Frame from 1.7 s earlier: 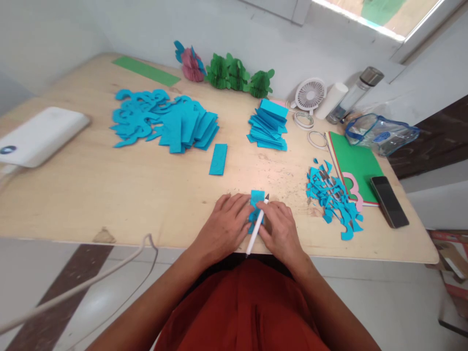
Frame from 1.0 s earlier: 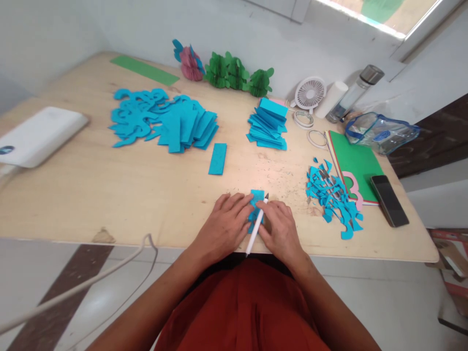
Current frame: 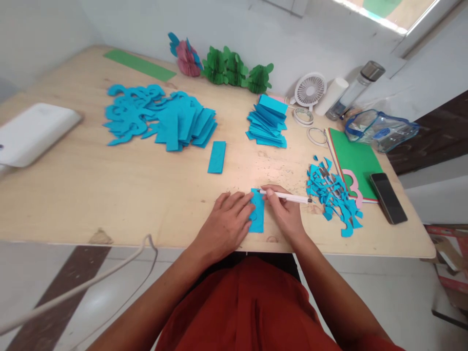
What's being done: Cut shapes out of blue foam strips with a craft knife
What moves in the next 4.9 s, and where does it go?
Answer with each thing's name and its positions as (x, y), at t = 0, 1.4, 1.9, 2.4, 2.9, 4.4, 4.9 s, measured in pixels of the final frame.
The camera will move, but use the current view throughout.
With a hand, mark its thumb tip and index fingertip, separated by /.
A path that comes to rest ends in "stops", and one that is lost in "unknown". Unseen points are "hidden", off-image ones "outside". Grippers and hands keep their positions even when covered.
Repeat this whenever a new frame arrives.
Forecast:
white pen-style craft knife: (285, 196) (279, 193) (278, 194) (280, 197) (282, 204) (286, 221) (285, 225)
right hand: (267, 191)/(262, 192) (262, 191)/(260, 192) (262, 191)/(260, 194) (263, 194)/(261, 197) (266, 199)/(263, 201) (271, 214)/(265, 213) (269, 217)/(264, 216)

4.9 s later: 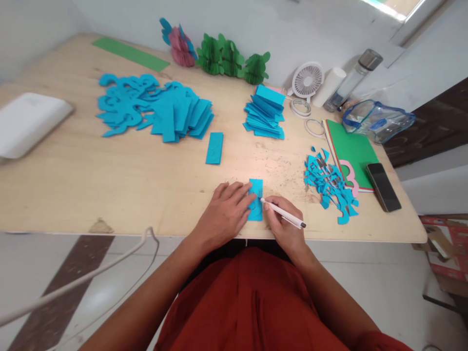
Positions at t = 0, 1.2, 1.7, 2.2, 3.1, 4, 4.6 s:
white pen-style craft knife: (283, 213) (288, 213) (286, 223) (283, 232) (291, 238) (276, 239) (287, 231)
right hand: (268, 205)/(262, 205) (271, 207)/(267, 209) (272, 214)/(266, 213) (270, 221)/(264, 220) (275, 225)/(268, 224) (265, 223)/(257, 211) (265, 222)/(261, 222)

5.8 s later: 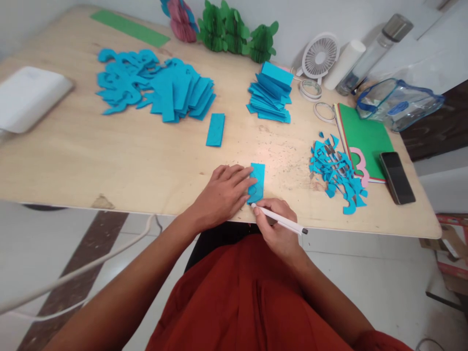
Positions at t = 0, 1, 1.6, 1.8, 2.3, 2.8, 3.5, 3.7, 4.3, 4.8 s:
white pen-style craft knife: (279, 218) (288, 217) (292, 216) (293, 214) (292, 214) (292, 214) (291, 216) (289, 218) (279, 221) (276, 222)
right hand: (259, 208)/(254, 211) (267, 204)/(263, 209) (271, 204)/(267, 207) (272, 203)/(268, 207) (273, 202)/(268, 205) (273, 203)/(269, 206) (270, 204)/(267, 209) (269, 205)/(265, 210) (261, 209)/(256, 213) (258, 209)/(253, 214)

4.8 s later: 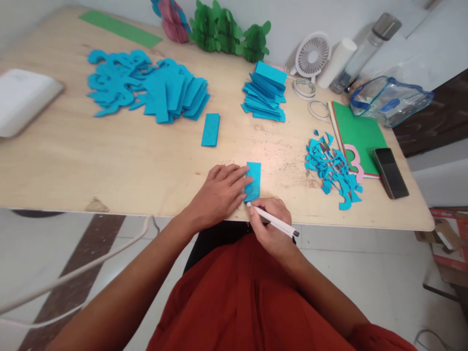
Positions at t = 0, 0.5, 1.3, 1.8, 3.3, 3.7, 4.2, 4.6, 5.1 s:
white pen-style craft knife: (273, 219) (288, 215) (272, 226) (284, 204) (277, 196) (278, 197) (281, 198) stops
right hand: (254, 207)/(249, 212) (268, 201)/(261, 195) (259, 206)/(250, 195) (261, 196)/(254, 194) (255, 193)/(252, 196) (256, 193)/(254, 196) (259, 193)/(257, 195) stops

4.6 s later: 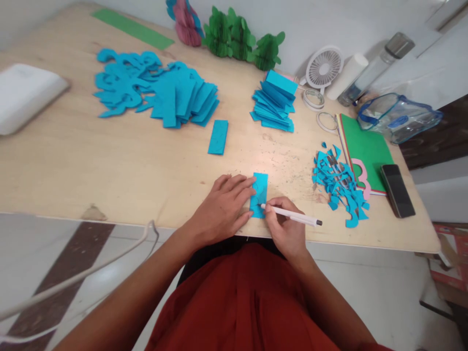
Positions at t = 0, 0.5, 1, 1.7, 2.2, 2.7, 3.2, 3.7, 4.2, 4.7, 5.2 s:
white pen-style craft knife: (291, 214) (291, 215) (289, 216) (284, 214) (281, 214) (281, 214) (280, 213) (293, 212) (278, 223) (274, 222) (273, 223)
right hand: (269, 206)/(265, 209) (269, 206)/(266, 207) (268, 205)/(265, 206) (264, 203)/(260, 204) (262, 204)/(256, 205) (262, 203)/(256, 205) (263, 204)/(256, 206) (273, 204)/(267, 200) (267, 206)/(259, 194) (263, 206)/(256, 191) (263, 205)/(255, 193)

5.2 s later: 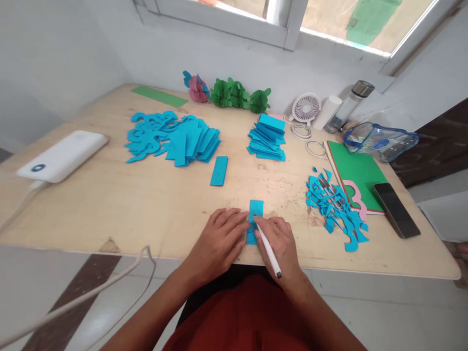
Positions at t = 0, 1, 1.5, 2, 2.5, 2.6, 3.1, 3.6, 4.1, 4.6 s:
white pen-style craft knife: (268, 249) (269, 248) (275, 231) (273, 220) stops
right hand: (258, 230)/(251, 219) (259, 229)/(250, 217) (259, 220)/(251, 211) (255, 211)/(251, 210) stops

